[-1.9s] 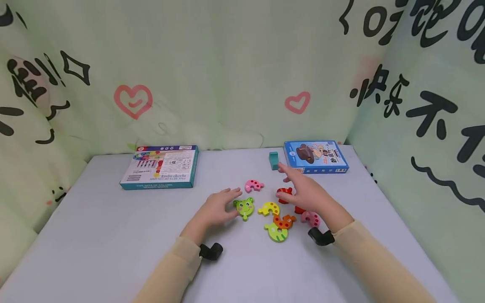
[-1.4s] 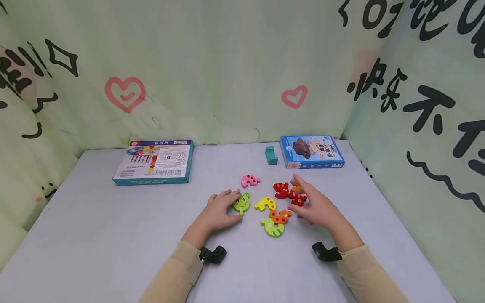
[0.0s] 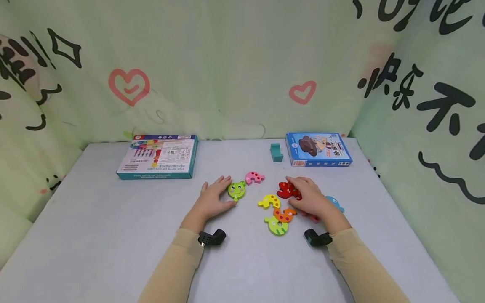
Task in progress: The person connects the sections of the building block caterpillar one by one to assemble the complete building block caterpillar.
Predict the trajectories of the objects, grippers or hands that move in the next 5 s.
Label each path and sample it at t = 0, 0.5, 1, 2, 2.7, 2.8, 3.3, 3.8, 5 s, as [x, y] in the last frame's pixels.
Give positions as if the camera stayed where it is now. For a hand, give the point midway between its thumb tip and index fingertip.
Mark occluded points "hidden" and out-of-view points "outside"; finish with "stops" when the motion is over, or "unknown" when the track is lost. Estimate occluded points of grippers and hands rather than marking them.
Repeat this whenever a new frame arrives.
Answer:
red caterpillar body block: [286, 190] [285, 192] [285, 193] [242, 203] stops
right hand: [292, 188] [290, 189] [288, 192] [246, 200] [244, 200] [244, 200] [245, 199] [245, 201] [282, 197]

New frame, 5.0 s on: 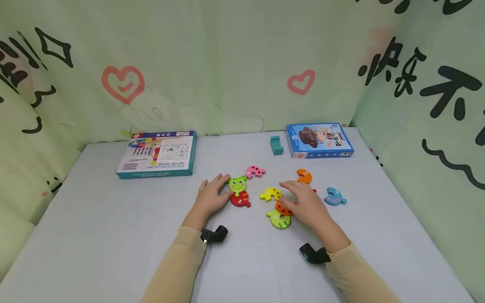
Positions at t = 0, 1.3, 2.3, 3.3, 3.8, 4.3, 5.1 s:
orange spotted caterpillar block: [284, 208] [287, 203] [257, 202] [250, 204] stops
right hand: [284, 191] [296, 200] [263, 199] [256, 203] [277, 193] [288, 203] [316, 196]

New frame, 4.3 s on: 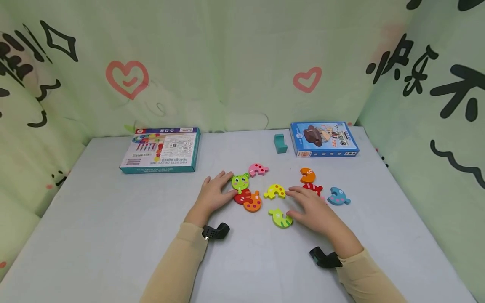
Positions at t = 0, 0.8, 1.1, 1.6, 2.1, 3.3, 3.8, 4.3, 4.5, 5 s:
pink spotted caterpillar block: [321, 205] [319, 204] [320, 206] [321, 208] [321, 209] [261, 190] stops
right hand: [291, 202] [320, 196] [322, 204] [323, 209] [322, 209] [263, 189] [265, 191] [265, 192] [267, 191] [283, 214]

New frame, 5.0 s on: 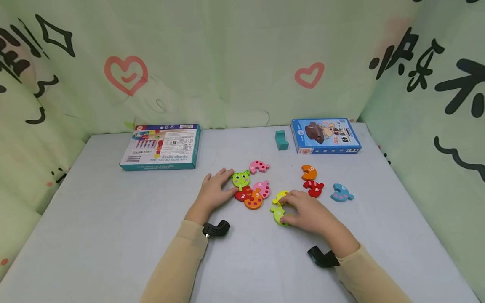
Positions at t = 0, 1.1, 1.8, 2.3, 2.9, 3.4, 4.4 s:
green striped caterpillar block: [280, 215] [286, 213] [286, 213] [287, 214] [287, 204] [274, 178] [271, 182]
right hand: [284, 212] [291, 214] [288, 213] [288, 214] [285, 203] [275, 178] [271, 181]

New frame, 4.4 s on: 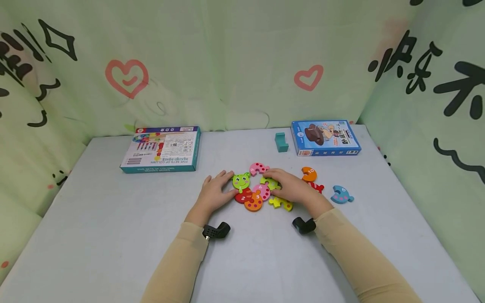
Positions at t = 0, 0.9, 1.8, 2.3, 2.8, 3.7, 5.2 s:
blue caterpillar block: [342, 195] [342, 195] [342, 195] [340, 195] [340, 198] [290, 184] [281, 191]
right hand: [271, 183] [272, 183] [332, 192] [339, 193] [338, 195] [291, 181] [282, 189]

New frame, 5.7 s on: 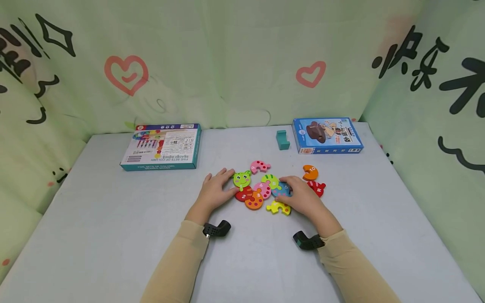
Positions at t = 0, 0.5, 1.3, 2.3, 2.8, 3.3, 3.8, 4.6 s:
yellow spotted caterpillar block: [279, 207] [279, 207] [278, 214] [297, 197] [294, 197] stops
right hand: [282, 188] [288, 197] [280, 214] [294, 193] [291, 194] [291, 195] [292, 196] [318, 185]

